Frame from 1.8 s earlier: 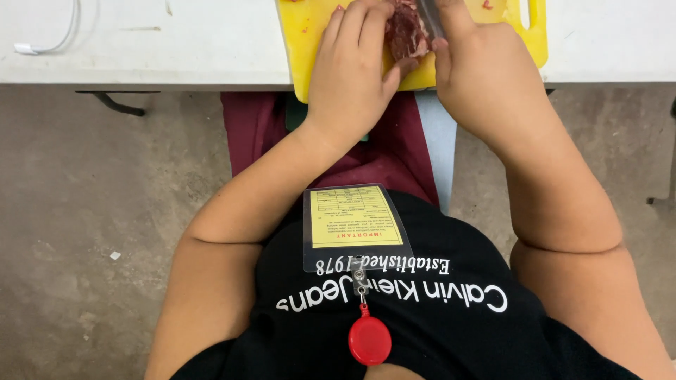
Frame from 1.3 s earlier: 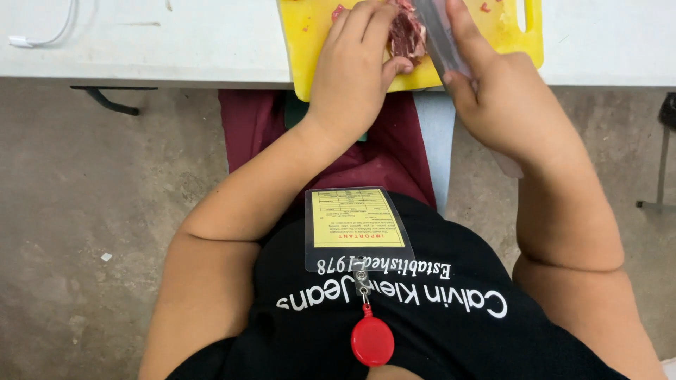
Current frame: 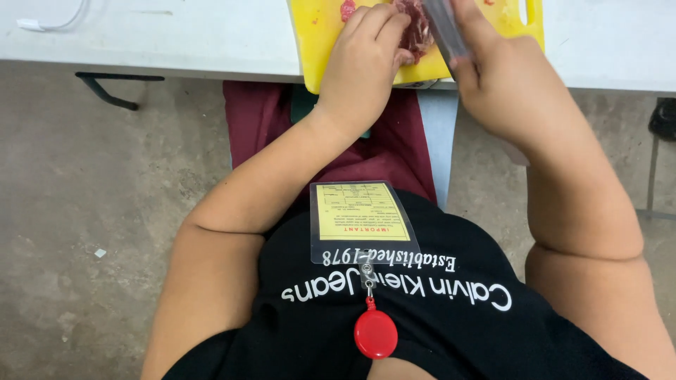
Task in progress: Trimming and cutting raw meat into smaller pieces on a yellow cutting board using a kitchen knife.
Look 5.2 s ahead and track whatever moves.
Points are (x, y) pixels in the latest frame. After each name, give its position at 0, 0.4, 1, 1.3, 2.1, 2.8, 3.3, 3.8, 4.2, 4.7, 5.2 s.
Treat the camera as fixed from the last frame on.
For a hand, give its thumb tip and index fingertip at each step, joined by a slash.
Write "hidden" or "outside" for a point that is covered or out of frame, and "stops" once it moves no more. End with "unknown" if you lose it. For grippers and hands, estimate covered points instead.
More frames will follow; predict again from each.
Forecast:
kitchen knife with pink handle: (454, 47) (441, 43) (439, 81) (461, 53) (431, 74) (459, 114) (462, 125) (555, 104) (538, 74) (513, 83) (503, 85)
large chunk of raw meat: (416, 27) (417, 41) (435, 28) (421, 25) (441, 25) (452, 23) (480, 19) (480, 19) (491, 16) (447, 10) (468, 20)
thin lean slice of meat: hidden hidden hidden hidden hidden hidden (385, 37) outside outside stops
left hand: (405, 51)/(407, 18) (397, 42)/(409, 24) (396, 37)/(410, 16) (396, 42)/(407, 22) (394, 37)/(407, 19) (400, 30)/(412, 25) (359, 22)/(386, 17) unknown
right hand: (464, 61)/outside (441, 50)/(433, 20) (446, 118)/(453, 50) (469, 80)/(473, 2) (437, 105)/(438, 33) (480, 153)/(466, 86) (480, 161)/(470, 100) (551, 140)/(585, 68) (522, 117)/(570, 55) (503, 120)/(538, 63) (494, 124)/(526, 67)

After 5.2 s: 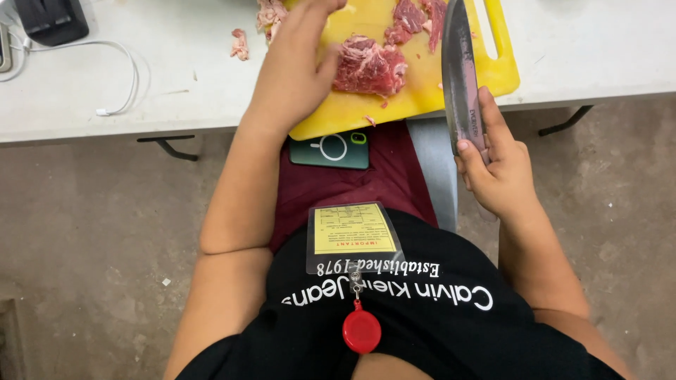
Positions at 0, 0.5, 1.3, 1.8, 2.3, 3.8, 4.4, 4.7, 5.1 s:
kitchen knife with pink handle: (465, 108) (425, 94) (402, 91) (399, 91) (385, 85) (385, 97) (392, 98) (376, 101) (369, 103)
large chunk of raw meat: (369, 68) (372, 63) (359, 62) (369, 62) (373, 62) (384, 56) (374, 62) (382, 59) (383, 63)
left hand: (337, 60)/(346, 5) (345, 53)/(351, 31) (373, 85)/(368, 90) (373, 91)/(367, 95) (367, 89)/(362, 95) (344, 95)/(342, 97) (324, 102)/(338, 73) (346, 108)/(349, 94) (353, 99)/(344, 97)
right hand: (465, 144)/(483, 90) (436, 119)/(435, 56) (415, 117)/(409, 56) (411, 115)/(400, 56) (399, 109)/(386, 52) (418, 131)/(381, 67) (400, 121)/(394, 59) (389, 127)/(386, 64) (381, 136)/(381, 75)

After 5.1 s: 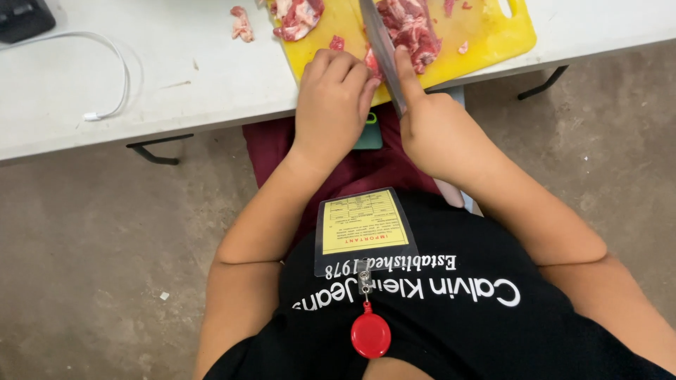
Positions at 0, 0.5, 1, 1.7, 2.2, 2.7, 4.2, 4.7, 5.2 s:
kitchen knife with pink handle: (392, 80) (403, 98) (429, 65) (408, 72) (403, 67) (400, 67) (399, 73) (457, 59) (460, 70)
large chunk of raw meat: (407, 34) (402, 37) (393, 38) (402, 29) (404, 33) (401, 34) (395, 31) stops
small fatty piece of meat: hidden hidden hidden hidden hidden hidden (286, 78) (329, 80) (366, 78)
left hand: (376, 77)/(365, 76) (367, 67)/(359, 66) (378, 81)/(363, 61) (364, 82)/(360, 78) (358, 77)/(356, 71) (360, 82)/(361, 76) (270, 81)/(286, 84) (325, 83)/(328, 91) (357, 78)/(377, 51)
right hand: (407, 114)/(402, 48) (425, 128)/(405, 62) (444, 96)/(435, 27) (435, 100)/(408, 41) (426, 89)/(391, 35) (446, 96)/(393, 48) (438, 98)/(386, 47) (459, 83)/(457, 6) (463, 98)/(470, 31)

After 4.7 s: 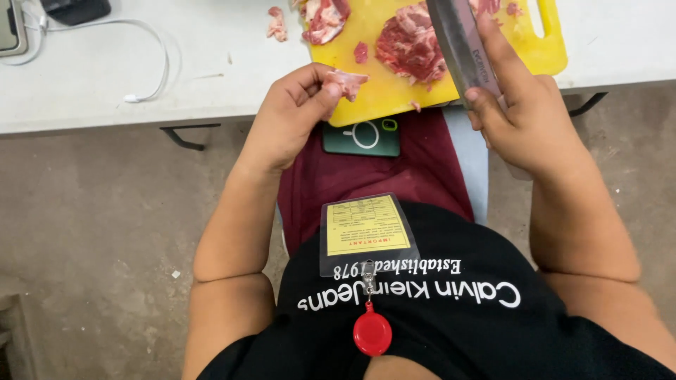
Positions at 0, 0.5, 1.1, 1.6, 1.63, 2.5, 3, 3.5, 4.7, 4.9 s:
kitchen knife with pink handle: (474, 74) (478, 85) (579, 11) outside outside outside outside outside outside (593, 5)
small fatty piece of meat: (345, 82) (384, 83) (369, 35) (351, 45) (353, 45) (357, 48) (356, 48) (357, 48) (357, 47) (364, 42)
left hand: (341, 85)/(344, 93) (373, 83)/(395, 60) (362, 56)/(351, 21) (345, 42)/(341, 14) (346, 43)/(343, 15) (344, 43)/(345, 25) (340, 41)/(342, 24) (341, 42)/(343, 26) (344, 41)/(343, 26) (348, 33)/(355, 22)
right hand: (474, 98)/(478, 22) (479, 112)/(491, 47) (552, 45)/outside (586, 25)/outside (588, 25)/outside (595, 24)/outside (594, 26)/outside (595, 26)/outside (593, 28)/outside (592, 30)/outside

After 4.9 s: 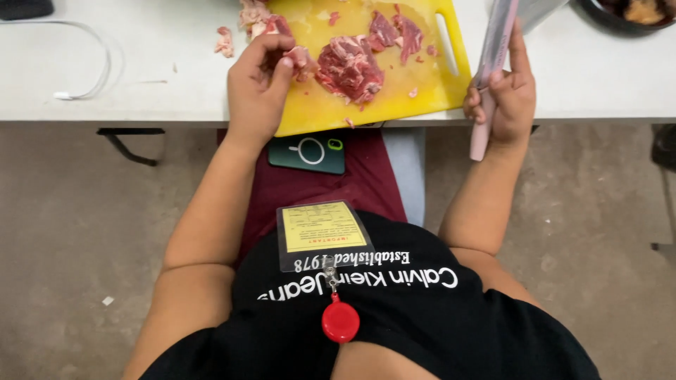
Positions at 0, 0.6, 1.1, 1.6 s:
kitchen knife with pink handle: (493, 55) (489, 72) (425, 69) (434, 69)
large chunk of raw meat: (349, 69) (351, 76) (366, 83) (383, 71)
small fatty piece of meat: (300, 63) (306, 77) stops
left hand: (288, 55)/(294, 47) (322, 75)/(333, 61) (374, 116)/(371, 68) (396, 114)/(370, 21)
right hand: (492, 73)/(516, 25) (489, 76)/(504, 33) (423, 83)/(448, 31) (426, 78)/(454, 34)

